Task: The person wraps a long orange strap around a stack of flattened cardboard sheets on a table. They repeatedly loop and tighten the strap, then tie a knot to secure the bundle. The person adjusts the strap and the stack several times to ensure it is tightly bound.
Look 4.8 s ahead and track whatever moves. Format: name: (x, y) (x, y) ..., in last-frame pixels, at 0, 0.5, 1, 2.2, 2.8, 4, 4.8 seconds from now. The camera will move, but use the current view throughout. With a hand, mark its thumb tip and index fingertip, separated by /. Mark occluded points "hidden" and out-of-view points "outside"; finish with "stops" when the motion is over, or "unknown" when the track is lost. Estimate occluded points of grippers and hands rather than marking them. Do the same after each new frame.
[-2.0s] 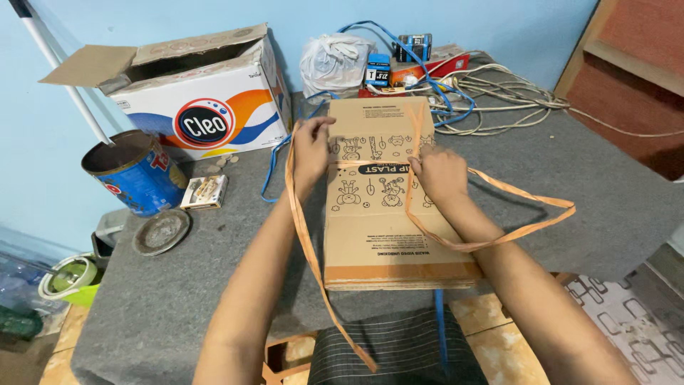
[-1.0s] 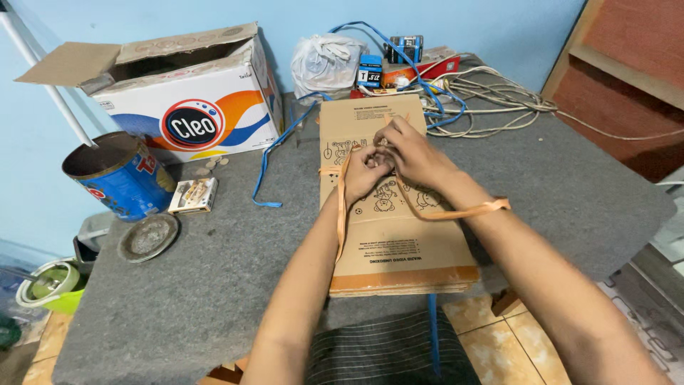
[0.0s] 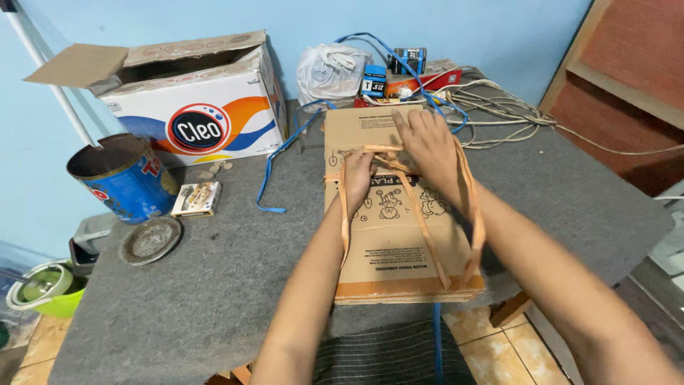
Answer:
long orange strap: (387, 158) (385, 166) (373, 172) (374, 183) (382, 166) (373, 169) (381, 161)
left hand: (372, 150)/(384, 156) (349, 143)/(366, 156) (360, 144)/(371, 167) (346, 147)/(365, 160) (353, 148)/(364, 163) (363, 146)/(374, 166) (392, 137)/(387, 147)
right hand: (405, 142)/(396, 112) (413, 147)/(411, 171) (377, 192)/(386, 182) (377, 199)/(388, 203) (423, 118)/(422, 116) (383, 174)/(379, 171) (406, 154)/(404, 157)

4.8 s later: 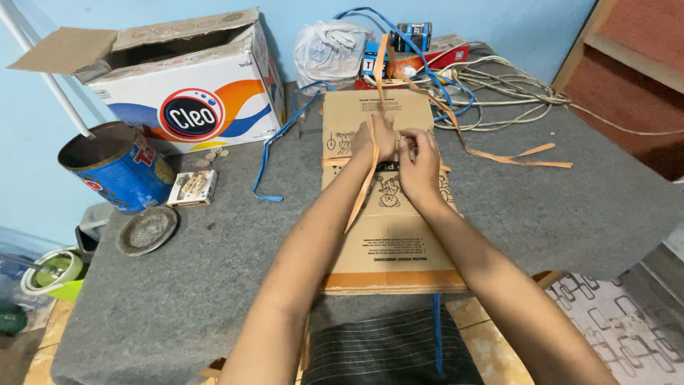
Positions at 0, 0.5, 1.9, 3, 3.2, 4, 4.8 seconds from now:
long orange strap: (381, 144) (373, 157) (381, 156) (376, 157) (373, 153) (375, 153) (376, 138)
left hand: (393, 119)/(388, 130) (374, 140)/(370, 139) (366, 128)/(378, 146) (361, 130)/(376, 150) (360, 130)/(377, 151) (371, 143)/(377, 166) (370, 136)/(377, 162)
right hand: (407, 138)/(405, 140) (365, 178)/(375, 182) (389, 171)/(394, 173) (417, 151)/(424, 128) (422, 152)/(443, 124) (385, 155)/(380, 134) (382, 144)/(378, 138)

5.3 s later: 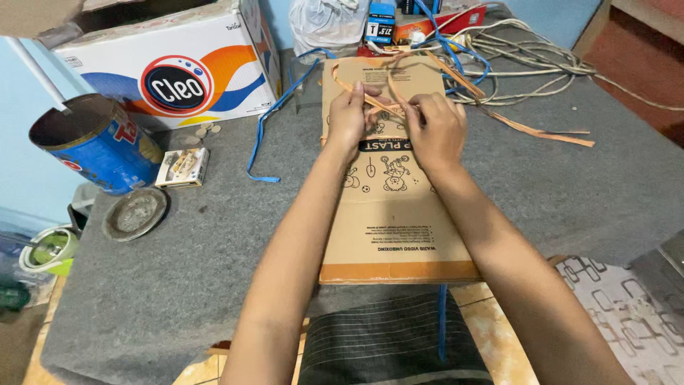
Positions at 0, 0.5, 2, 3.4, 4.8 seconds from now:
long orange strap: (387, 108) (385, 117) (391, 130) (400, 119) (388, 126)
left hand: (357, 84)/(377, 95) (352, 92)/(373, 103) (364, 98)/(376, 117) (390, 116)/(376, 103) (384, 118)/(365, 113)
right hand: (404, 107)/(412, 107) (390, 132)/(391, 126) (383, 144)/(408, 133) (417, 117)/(422, 113) (453, 104)/(467, 88)

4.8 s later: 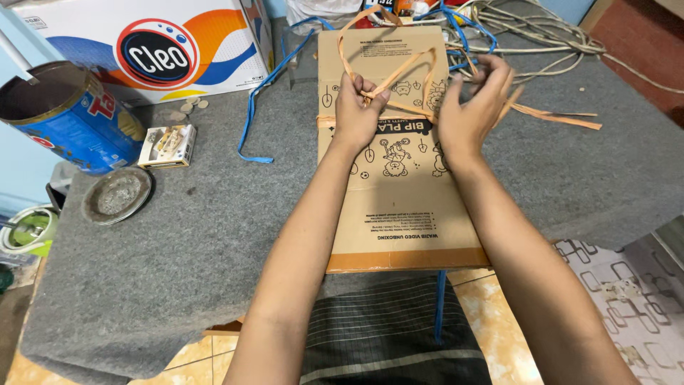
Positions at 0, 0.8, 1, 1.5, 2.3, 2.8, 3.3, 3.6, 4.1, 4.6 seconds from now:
long orange strap: (389, 103) (392, 103) (396, 102) (395, 112) (397, 103) (391, 102) (386, 98) (393, 97) (389, 105) (387, 116)
left hand: (384, 94)/(365, 88) (386, 94)/(365, 87) (387, 95)/(365, 89) (383, 96)/(365, 89) (386, 91)/(366, 84) (384, 91)/(364, 88) (383, 93)/(369, 86) (385, 92)/(366, 90) (346, 78)/(361, 95) (333, 113)/(324, 117)
right hand: (459, 81)/(475, 63) (470, 74)/(495, 45) (438, 92)/(460, 90) (424, 88)/(427, 81) (445, 93)/(476, 53) (413, 100)/(409, 84) (395, 103)/(396, 90) (414, 90)/(413, 87) (418, 92)/(437, 105) (427, 113)/(445, 119)

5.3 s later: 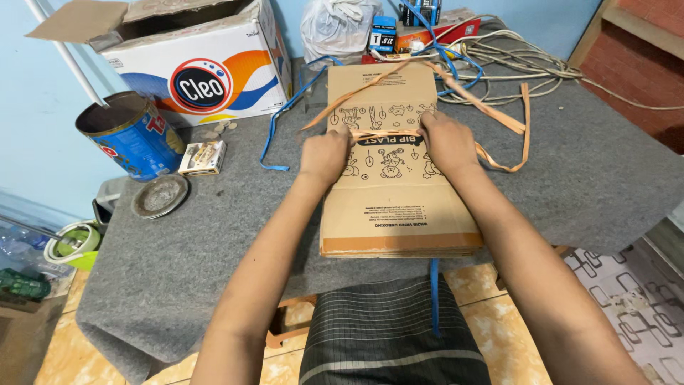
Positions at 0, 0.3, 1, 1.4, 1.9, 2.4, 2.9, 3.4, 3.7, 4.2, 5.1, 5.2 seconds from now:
stack of flattened cardboard sheets: (389, 151) (389, 151) (387, 150) (389, 152) (391, 158) (391, 82) (387, 120) (385, 162) stops
long orange strap: (385, 134) (385, 130) (383, 132) (388, 134) (387, 138) (381, 71) (381, 90) (381, 146) (379, 149) (375, 151) (363, 141) (357, 146)
left hand: (349, 141)/(340, 139) (345, 141)/(349, 131) (349, 132)/(334, 142) (351, 133)/(320, 141) (349, 148)/(332, 163) (333, 95)/(312, 71) (316, 117)/(311, 96) (315, 158)/(316, 151) (321, 157)/(317, 151) (314, 113)/(302, 117) (370, 102)/(377, 113) (369, 106)/(371, 119)
right hand: (419, 131)/(425, 127) (415, 128)/(426, 128) (423, 131)/(445, 137) (426, 131)/(448, 138) (425, 133)/(444, 155) (447, 72)/(473, 61) (457, 114)/(458, 98) (457, 145)/(457, 140) (457, 119)/(461, 121) (429, 113)/(432, 101) (374, 134)/(369, 107) (363, 144)/(350, 128)

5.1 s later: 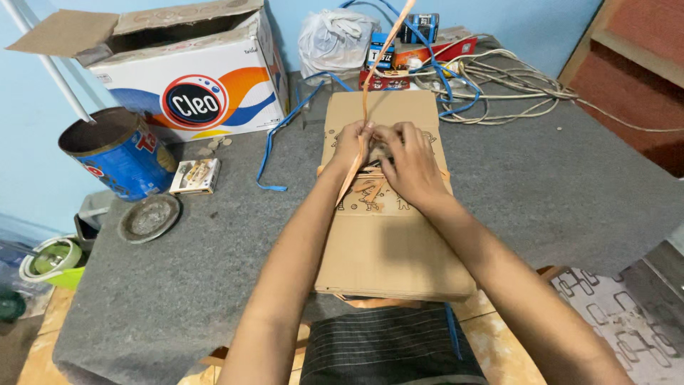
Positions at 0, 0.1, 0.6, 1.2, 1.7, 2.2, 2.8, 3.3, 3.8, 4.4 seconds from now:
long orange strap: (369, 163) (362, 167) (383, 149) (378, 160) (377, 168) (389, 166) (388, 167) (388, 169) (383, 162) (389, 169)
left hand: (374, 121)/(381, 132) (373, 124)/(375, 138) (379, 139)/(385, 146) (370, 137)/(375, 140) (374, 142)/(378, 145) (378, 150)/(378, 157) (374, 139)/(374, 147) (377, 142)/(382, 153) (375, 142)/(382, 147) (375, 143)/(378, 152)
right hand: (382, 159)/(378, 132) (371, 169)/(358, 154) (405, 131)/(408, 127) (388, 160)/(399, 157) (381, 192)/(380, 183) (453, 121)/(454, 119) (427, 146)/(414, 132) (425, 156)/(430, 152) (408, 156)/(402, 136) (448, 118)/(471, 91)

